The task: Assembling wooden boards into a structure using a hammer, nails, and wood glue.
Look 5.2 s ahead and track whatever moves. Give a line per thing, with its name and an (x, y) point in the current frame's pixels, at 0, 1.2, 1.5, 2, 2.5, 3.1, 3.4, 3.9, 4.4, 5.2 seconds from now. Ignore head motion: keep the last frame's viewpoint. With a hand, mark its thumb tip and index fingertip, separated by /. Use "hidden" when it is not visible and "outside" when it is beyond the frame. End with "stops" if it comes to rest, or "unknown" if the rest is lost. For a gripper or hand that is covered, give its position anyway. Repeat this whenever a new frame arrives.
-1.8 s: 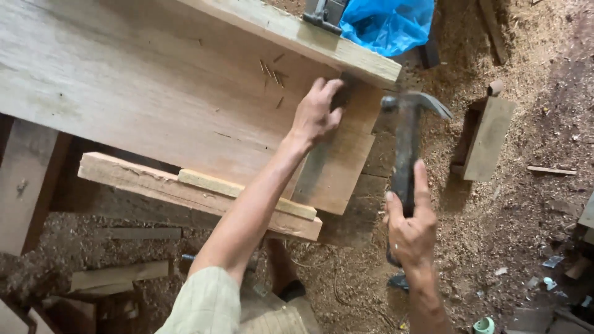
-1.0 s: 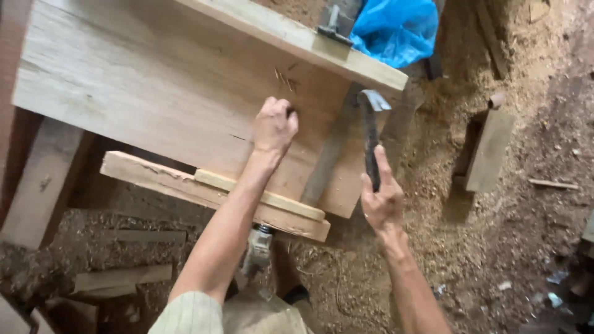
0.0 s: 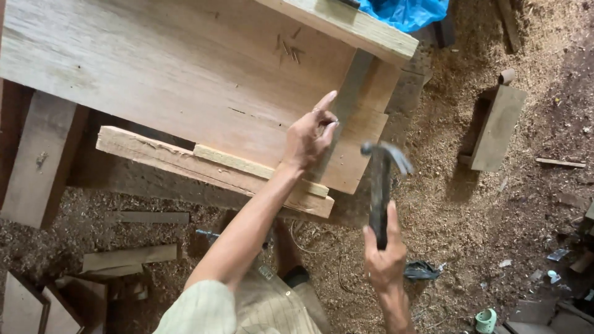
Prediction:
claw hammer: (380, 190) (351, 153) (352, 161) (379, 217) (361, 205) stops
bunch of small nails: (290, 49) (290, 49) (290, 49) (307, 54) (309, 52) (266, 67) (189, 46) (147, 84) (127, 132) (120, 171)
left hand: (333, 125)/(330, 92) (288, 113)/(259, 74) (295, 96)/(264, 55) (304, 80)/(313, 63) (311, 86)/(323, 61) (281, 86)/(284, 80) (218, 69)/(222, 65) (176, 100)/(181, 96) (154, 141)/(158, 136) (139, 176)/(139, 170)
right hand: (368, 230)/(392, 202) (351, 193)/(361, 166) (351, 200)/(362, 173) (366, 230)/(367, 226) (348, 229)/(354, 218) (300, 102)/(306, 98) (304, 77)/(305, 80) (270, 91)/(274, 79) (270, 80)/(271, 79) (283, 72)/(280, 66)

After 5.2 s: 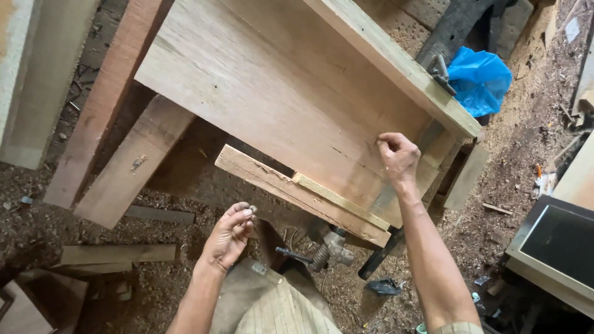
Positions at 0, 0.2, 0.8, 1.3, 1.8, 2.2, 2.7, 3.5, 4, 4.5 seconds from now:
bunch of small nails: (250, 212) (250, 210) (253, 209) (255, 210) (220, 208) (205, 188) (217, 181) (217, 181) hidden hidden
left hand: (251, 213)/(246, 205) (250, 212)/(245, 205) (251, 212)/(248, 203) (255, 212)/(251, 204) (221, 199)/(215, 194) (201, 192)/(200, 182) (200, 208)/(194, 198) (295, 267)/(281, 264) (289, 255)/(277, 256) (410, 325)/(393, 306)
right hand: (380, 143)/(380, 138) (377, 148)/(375, 145) (372, 147)/(377, 137) (360, 153)/(358, 151) (249, 224)/(244, 219) (227, 191)/(227, 180) (231, 200)/(236, 191) (318, 266)/(314, 261) (307, 251)/(294, 246) (289, 256)/(306, 252)

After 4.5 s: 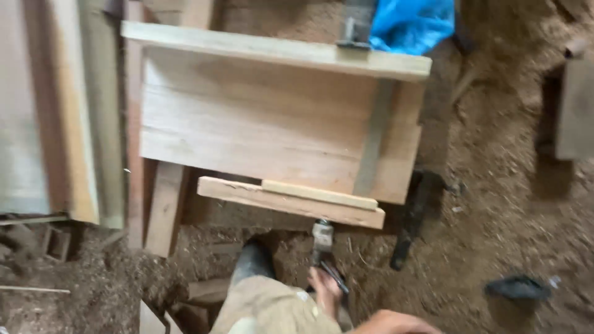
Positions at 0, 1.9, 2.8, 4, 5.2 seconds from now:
wide wooden panel with grey batten: (278, 125) (278, 125) (273, 160) (278, 143) (227, 160)
wooden block with thin strip: (292, 201) (114, 190) (109, 172) stops
metal clamp screw handle: (334, 276) (319, 309) (302, 290) stops
left hand: (370, 319)/(371, 304) (114, 180)/(104, 169) (225, 169)/(215, 173) (223, 195)/(233, 197) (135, 173)/(171, 158)
right hand: (323, 279)/(345, 272) (309, 319)/(311, 307) (264, 207)/(268, 190) (246, 77)/(252, 76) (185, 200)/(176, 199)

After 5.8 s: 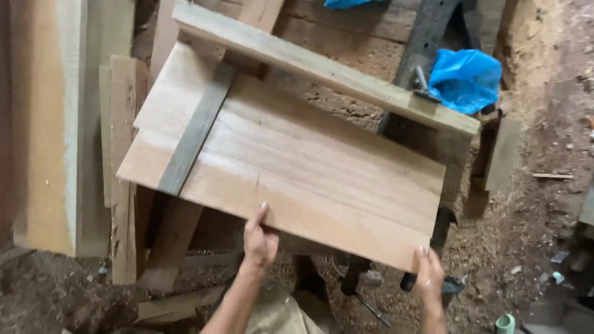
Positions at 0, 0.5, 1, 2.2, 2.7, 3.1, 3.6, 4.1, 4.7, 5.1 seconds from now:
wide wooden panel with grey batten: (288, 162) (308, 144) (313, 141) stops
wooden block with thin strip: (123, 167) (123, 167) (127, 170) (359, 236) (363, 233) (352, 235) (353, 232) (362, 235) (363, 224) (359, 223)
metal clamp screw handle: (373, 310) (373, 310) (373, 310) (421, 298) (377, 271) (422, 305) (341, 281) (370, 277) (402, 280) (406, 278)
left hand: (261, 206)/(268, 197) (285, 189)/(277, 198) (143, 197)/(99, 191) (355, 245)/(386, 225) (377, 244)/(409, 238) (368, 243)/(396, 235) (357, 247)/(397, 234) (370, 242)/(405, 233) (369, 236)/(390, 218) (351, 230)/(390, 221)
right hand: (421, 247)/(424, 240) (419, 219)/(428, 219) (422, 239)/(422, 235) (404, 306)/(414, 299) (367, 257)/(366, 255) (410, 307)/(395, 307) (320, 278)/(322, 266) (349, 275)/(351, 267) (372, 286)/(372, 290) (373, 282)/(378, 287)

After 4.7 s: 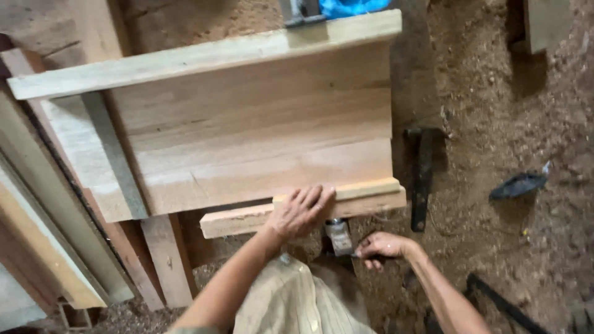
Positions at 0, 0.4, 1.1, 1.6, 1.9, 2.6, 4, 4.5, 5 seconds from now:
claw hammer: (422, 174) (422, 174) (422, 174) (422, 174) (422, 174) (435, 177) (401, 159) (443, 143) (439, 240)
wooden block with thin strip: (306, 208) (300, 208) (296, 211) (296, 215) (291, 217) (299, 198) stops
metal clamp screw handle: (369, 256) (359, 261) (337, 271) (318, 262) (307, 264) (323, 254) stops
left hand: (320, 218)/(334, 192) (302, 216)/(336, 195) (309, 219)/(335, 196) (309, 228)/(335, 200) (307, 231)/(330, 203) (321, 142)/(302, 108) (320, 115)/(294, 87) (322, 113)/(296, 93) (331, 126)/(309, 95)
right hand: (361, 259)/(363, 262) (355, 257)/(360, 262) (341, 266)/(345, 273) (325, 252)/(322, 255) (314, 254)/(308, 255) (422, 193)/(433, 186) (428, 173)/(425, 167) (442, 176)/(448, 164) unknown

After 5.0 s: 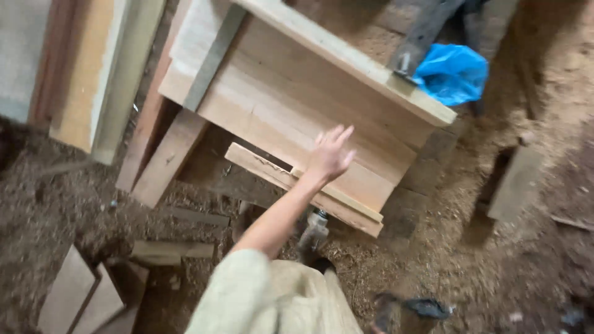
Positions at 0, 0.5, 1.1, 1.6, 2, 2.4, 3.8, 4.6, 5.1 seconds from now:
claw hammer: (384, 268) outside (389, 223) (370, 213) (370, 213) (403, 224) (317, 146) (327, 140) (352, 152)
metal clamp screw handle: (293, 243) (293, 243) (286, 246) (287, 239) (293, 229) stops
left hand: (353, 155)/(352, 127) (216, 243)/(218, 246) (268, 234)/(272, 240) (254, 231)/(250, 229) (274, 232)/(269, 232) (277, 146)/(268, 137) (295, 126)/(268, 90) (295, 126)/(267, 88) (309, 125)/(284, 87)

